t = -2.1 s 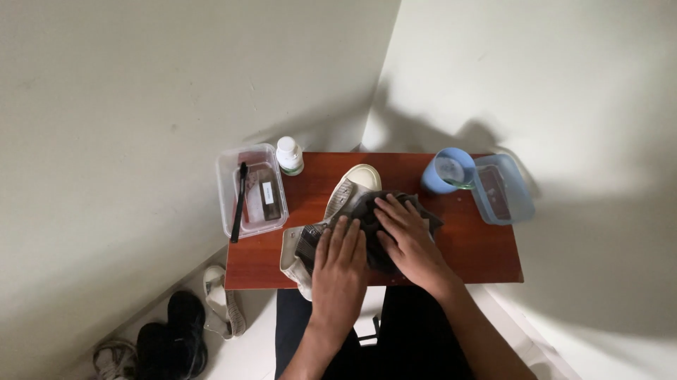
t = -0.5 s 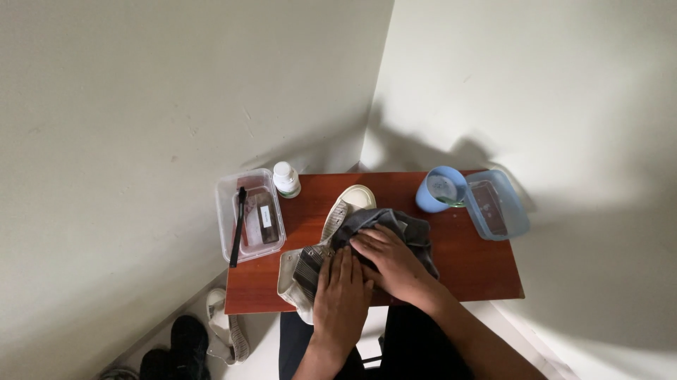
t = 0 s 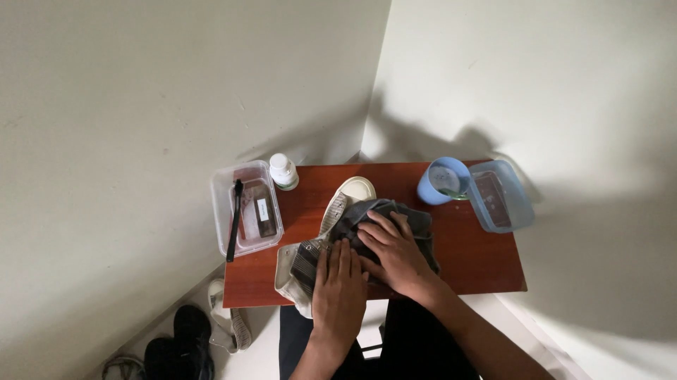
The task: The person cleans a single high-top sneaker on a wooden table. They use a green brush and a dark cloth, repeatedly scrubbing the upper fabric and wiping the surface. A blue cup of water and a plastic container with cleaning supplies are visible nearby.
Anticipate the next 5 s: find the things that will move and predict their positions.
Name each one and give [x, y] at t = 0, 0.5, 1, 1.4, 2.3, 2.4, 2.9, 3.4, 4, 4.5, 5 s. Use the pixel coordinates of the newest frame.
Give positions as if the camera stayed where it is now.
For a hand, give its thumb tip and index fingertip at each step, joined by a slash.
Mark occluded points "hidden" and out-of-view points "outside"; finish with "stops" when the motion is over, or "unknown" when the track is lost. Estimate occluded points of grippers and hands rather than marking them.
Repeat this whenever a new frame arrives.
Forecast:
dark gray cloth: [381, 237] [380, 236] [381, 235] [387, 238] [392, 239] [391, 238] [400, 244] [394, 240] [425, 257] [415, 237] [420, 251]
left hand: [365, 274]/[352, 248] [372, 267]/[359, 240] [360, 268]/[360, 243] [403, 285]/[397, 251] [371, 266]/[358, 240] [369, 266]/[357, 247] [382, 288]/[371, 262] [402, 294]/[386, 262] [415, 309]/[411, 284] [402, 275]/[384, 241] [411, 286]/[400, 253]
right hand: [359, 256]/[359, 234] [359, 249]/[354, 223] [366, 253]/[362, 238] [403, 271]/[397, 255] [367, 217]/[358, 204] [363, 232]/[357, 225] [425, 243]/[423, 230] [370, 233]/[358, 228] [468, 268]/[468, 253] [419, 224]/[419, 210] [399, 247]/[391, 228]

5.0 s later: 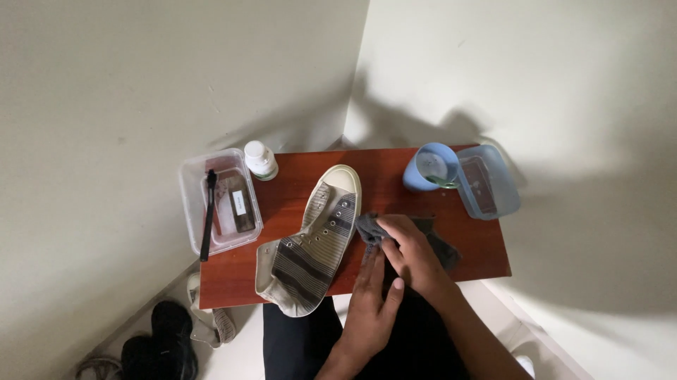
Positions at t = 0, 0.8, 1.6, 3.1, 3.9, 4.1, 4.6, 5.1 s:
dark gray cloth: [408, 241] [434, 236] [433, 241] [433, 241] [433, 241] [433, 241] [429, 231] [417, 232]
black long-handled brush: [208, 214] [208, 214] [208, 214] [234, 193] [277, 189] [369, 180] [520, 198] [500, 202]
left hand: [401, 280]/[388, 245] [427, 265]/[437, 243] [258, 288]/[245, 261] [237, 253]/[219, 242] [263, 241]/[243, 219] [345, 240]/[336, 210] [521, 250]/[527, 235] [489, 245]/[494, 230]
right hand: [386, 237]/[377, 218] [442, 243]/[474, 213] [277, 254]/[271, 228] [235, 206]/[242, 189] [297, 214]/[289, 187] [397, 221]/[390, 192] [537, 220]/[521, 207] [525, 219]/[506, 210]

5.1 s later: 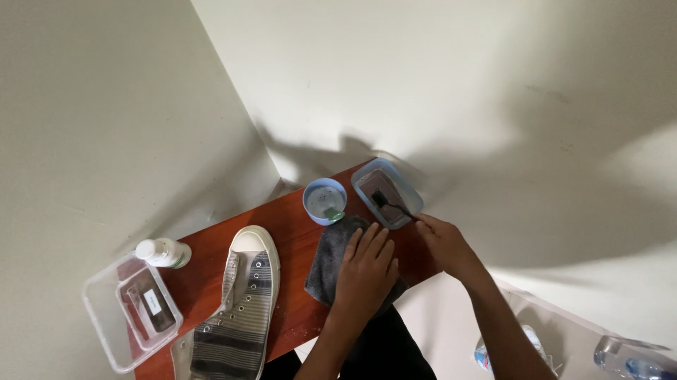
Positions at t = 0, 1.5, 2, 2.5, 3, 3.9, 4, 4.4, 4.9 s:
striped high-top sneaker: [239, 315] [237, 307] [242, 317] [235, 335] [240, 335] stops
dark gray cloth: [345, 261] [368, 256] stops
black long-handled brush: [400, 210] [272, 260] [271, 258] [287, 284] [251, 273] [272, 284] stops
left hand: [393, 258]/[393, 243] [281, 298]/[238, 267] [276, 317]/[248, 275] [294, 314]/[255, 281] stops
right hand: [420, 221]/[408, 215] [316, 275]/[299, 254] [313, 274]/[295, 252] [322, 297]/[323, 274] [281, 268]/[303, 274] [283, 266]/[317, 275] [277, 262]/[309, 265] [287, 265]/[313, 265] [282, 266]/[309, 271]

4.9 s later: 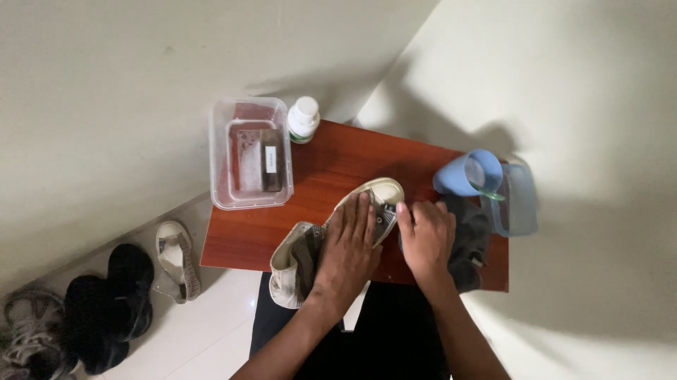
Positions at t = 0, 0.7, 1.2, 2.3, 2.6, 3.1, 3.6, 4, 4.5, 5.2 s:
black long-handled brush: [401, 212] [398, 215] [397, 220] [411, 207] [415, 209] [415, 212] [414, 210] [407, 211] [403, 208] [402, 202]
left hand: [382, 249]/[371, 206] [377, 250]/[375, 205] [380, 262]/[378, 213] [381, 268]/[385, 226] [381, 272]/[385, 231] [380, 276]/[383, 237] stops
right hand: [397, 205]/[412, 224] [398, 206]/[411, 227] [398, 210]/[413, 233] [416, 194]/[428, 220] [424, 196]/[430, 222] [421, 197]/[434, 227] [421, 195]/[431, 224] [412, 195]/[421, 222] [407, 190]/[418, 218] [408, 183]/[417, 209]

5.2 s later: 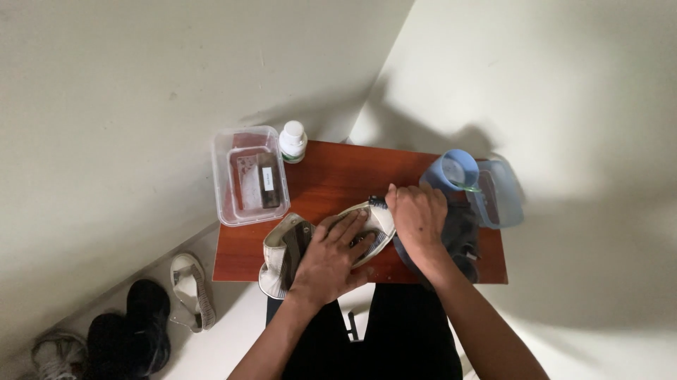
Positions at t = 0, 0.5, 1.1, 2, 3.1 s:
black long-handled brush: [387, 204] [401, 216] [378, 230] [402, 222] [381, 255]
left hand: [373, 272]/[374, 238] [369, 270]/[375, 235] [363, 244]/[369, 227] [357, 266]/[360, 239] [348, 263]/[365, 233]
right hand: [390, 186]/[403, 209] [411, 201]/[414, 228] [397, 211]/[407, 234] [411, 206]/[416, 229] [369, 259]/[398, 253]

